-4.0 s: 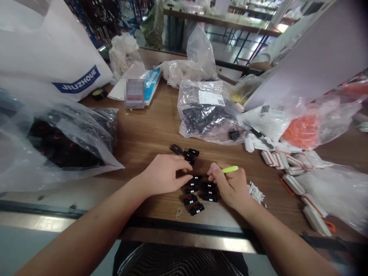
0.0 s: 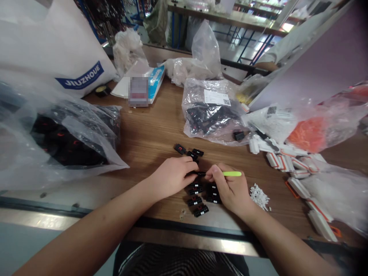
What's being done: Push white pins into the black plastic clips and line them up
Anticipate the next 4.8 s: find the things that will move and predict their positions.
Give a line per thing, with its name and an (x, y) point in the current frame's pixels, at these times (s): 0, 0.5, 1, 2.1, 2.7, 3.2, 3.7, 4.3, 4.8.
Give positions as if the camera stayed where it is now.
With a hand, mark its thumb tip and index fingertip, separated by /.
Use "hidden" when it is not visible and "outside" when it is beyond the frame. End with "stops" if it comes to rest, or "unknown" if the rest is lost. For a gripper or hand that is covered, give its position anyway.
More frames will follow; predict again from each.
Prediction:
lime-green handled pick tool: (229, 174) (242, 171) (247, 172) (227, 181) (232, 178) (232, 179) (228, 175) (250, 175) (240, 180)
black plastic clip: (198, 173) (193, 165) stops
black plastic clip: (195, 185) (195, 185) (196, 183) (197, 177) (198, 177) (197, 176) (197, 177) (193, 165) (193, 165)
black plastic clip: (195, 190) (195, 190) (195, 190) (195, 190) (195, 190) (195, 190) (195, 190) (194, 192) (195, 182)
left hand: (196, 175)/(198, 175) (188, 169)/(190, 163) (191, 185)/(194, 185) (194, 179)/(196, 180) (194, 179)/(196, 180) (194, 179)/(195, 180) (194, 179)/(195, 180) (197, 200)/(195, 195) (193, 185)/(195, 185)
right hand: (213, 169)/(208, 179) (224, 163)/(215, 171) (228, 164)/(219, 172) (211, 176)/(208, 186) (214, 172)/(207, 182) (214, 172)/(208, 184) (211, 171)/(205, 181) (229, 167)/(219, 175) (220, 174)/(212, 185)

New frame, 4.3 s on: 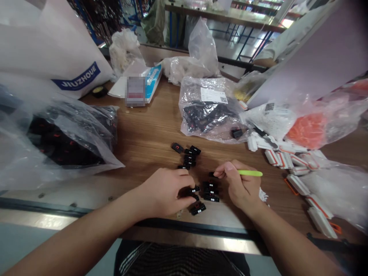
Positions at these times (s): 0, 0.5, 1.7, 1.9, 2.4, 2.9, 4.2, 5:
lime-green handled pick tool: (246, 172) (237, 177) (222, 188) (226, 183) (227, 181) (221, 185) (229, 182) (223, 185)
black plastic clip: (191, 190) (193, 181) (193, 180) (193, 180) (193, 181) (193, 181) (189, 165) (189, 165)
black plastic clip: (193, 199) (193, 199) (193, 199) (193, 199) (193, 199) (193, 199) (192, 182) (193, 183)
left hand: (194, 198)/(191, 193) (190, 184)/(192, 183) (190, 182)/(190, 184) (190, 182)/(191, 185) (191, 182)/(190, 184) (191, 182)/(189, 185) stops
right hand: (225, 165)/(216, 173) (216, 172)/(209, 183) (206, 180)/(203, 192) (208, 178)/(204, 189) (209, 176)/(203, 186) (204, 179)/(200, 191) (209, 178)/(204, 188) (206, 180)/(202, 191)

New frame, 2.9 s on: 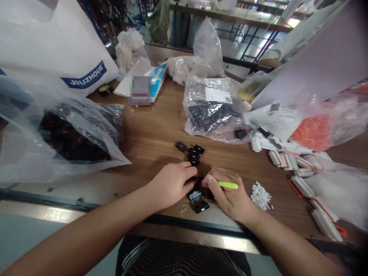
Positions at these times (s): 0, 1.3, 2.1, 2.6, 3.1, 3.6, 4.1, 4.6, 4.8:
lime-green handled pick tool: (225, 184) (233, 181) (228, 184) (231, 183) (225, 185) (253, 176) (257, 176) (232, 181) (232, 182)
black plastic clip: (197, 179) (193, 164) stops
black plastic clip: (195, 196) (196, 180) (197, 181) (197, 181) (195, 181) (182, 169) (181, 170) hidden hidden
black plastic clip: (201, 207) (201, 207) (201, 207) (201, 207) (201, 207) (201, 207) (197, 194) (195, 179) (195, 178)
left hand: (194, 181)/(193, 184) (192, 182)/(193, 183) (192, 182)/(192, 184) (191, 182)/(193, 184) (191, 182)/(191, 185) (184, 173)/(182, 169) (194, 195)/(192, 196) (192, 180)/(192, 182) (192, 180)/(192, 182)
right hand: (208, 177)/(205, 190) (214, 177)/(208, 186) (211, 179)/(206, 190) (211, 178)/(205, 187) (208, 180)/(203, 191) (232, 166)/(220, 175) (235, 166)/(223, 175) (213, 176)/(207, 186) (212, 177)/(207, 186)

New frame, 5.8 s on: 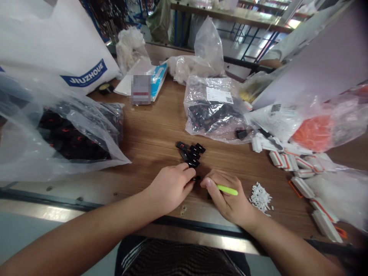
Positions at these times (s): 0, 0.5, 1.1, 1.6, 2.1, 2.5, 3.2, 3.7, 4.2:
lime-green handled pick tool: (225, 189) (230, 182) (230, 183) (229, 183) (225, 186) (273, 174) (279, 179) (254, 184) (250, 185)
left hand: (191, 181)/(191, 184) (192, 181)/(192, 183) (191, 180)/(192, 182) (191, 180)/(191, 183) (192, 181)/(191, 183) (194, 174)/(195, 173) (211, 184)/(215, 182) (207, 183)/(210, 185) (207, 184)/(209, 185)
right hand: (208, 181)/(204, 191) (210, 177)/(205, 186) (211, 177)/(205, 186) (210, 177)/(204, 186) (208, 179)/(203, 189) (245, 162)/(231, 172) (255, 168)/(241, 176) (233, 177)/(226, 187) (230, 178)/(224, 188)

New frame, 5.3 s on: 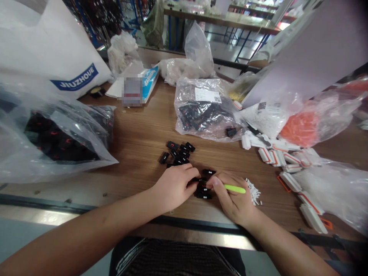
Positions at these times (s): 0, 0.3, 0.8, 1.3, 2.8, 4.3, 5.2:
lime-green handled pick tool: (231, 188) (230, 187) (234, 182) (248, 178) (239, 179) (240, 186) (233, 185)
black plastic clip: (200, 179) (199, 179) (200, 180) (190, 171) hidden hidden hidden
left hand: (195, 183)/(199, 183) (195, 183)/(198, 183) (195, 181)/(198, 183) (186, 174)/(188, 173) (196, 186)/(196, 183) (198, 185)/(200, 183) (198, 184)/(200, 182)
right hand: (214, 181)/(209, 189) (213, 179)/(208, 189) (216, 177)/(211, 187) (226, 172)/(222, 186) (220, 175)/(216, 187) (219, 179)/(212, 189) (214, 179)/(210, 189)

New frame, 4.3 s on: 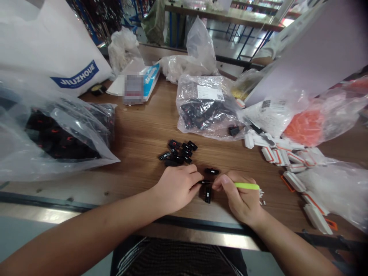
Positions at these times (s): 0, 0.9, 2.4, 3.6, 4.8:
lime-green handled pick tool: (243, 186) (237, 185) (271, 192) (233, 186) (231, 194)
black plastic clip: (205, 182) (204, 181) (187, 168) stops
black plastic clip: (207, 195) (207, 195) (204, 190) (201, 186) (202, 187)
left hand: (200, 184)/(202, 182) (200, 184)/(202, 182) (198, 188)/(205, 188) (196, 187)/(195, 192) (197, 189)/(195, 193)
right hand: (222, 178)/(215, 188) (217, 178)/(212, 189) (245, 178)/(231, 188) (215, 181)/(213, 193) (213, 186)/(213, 200)

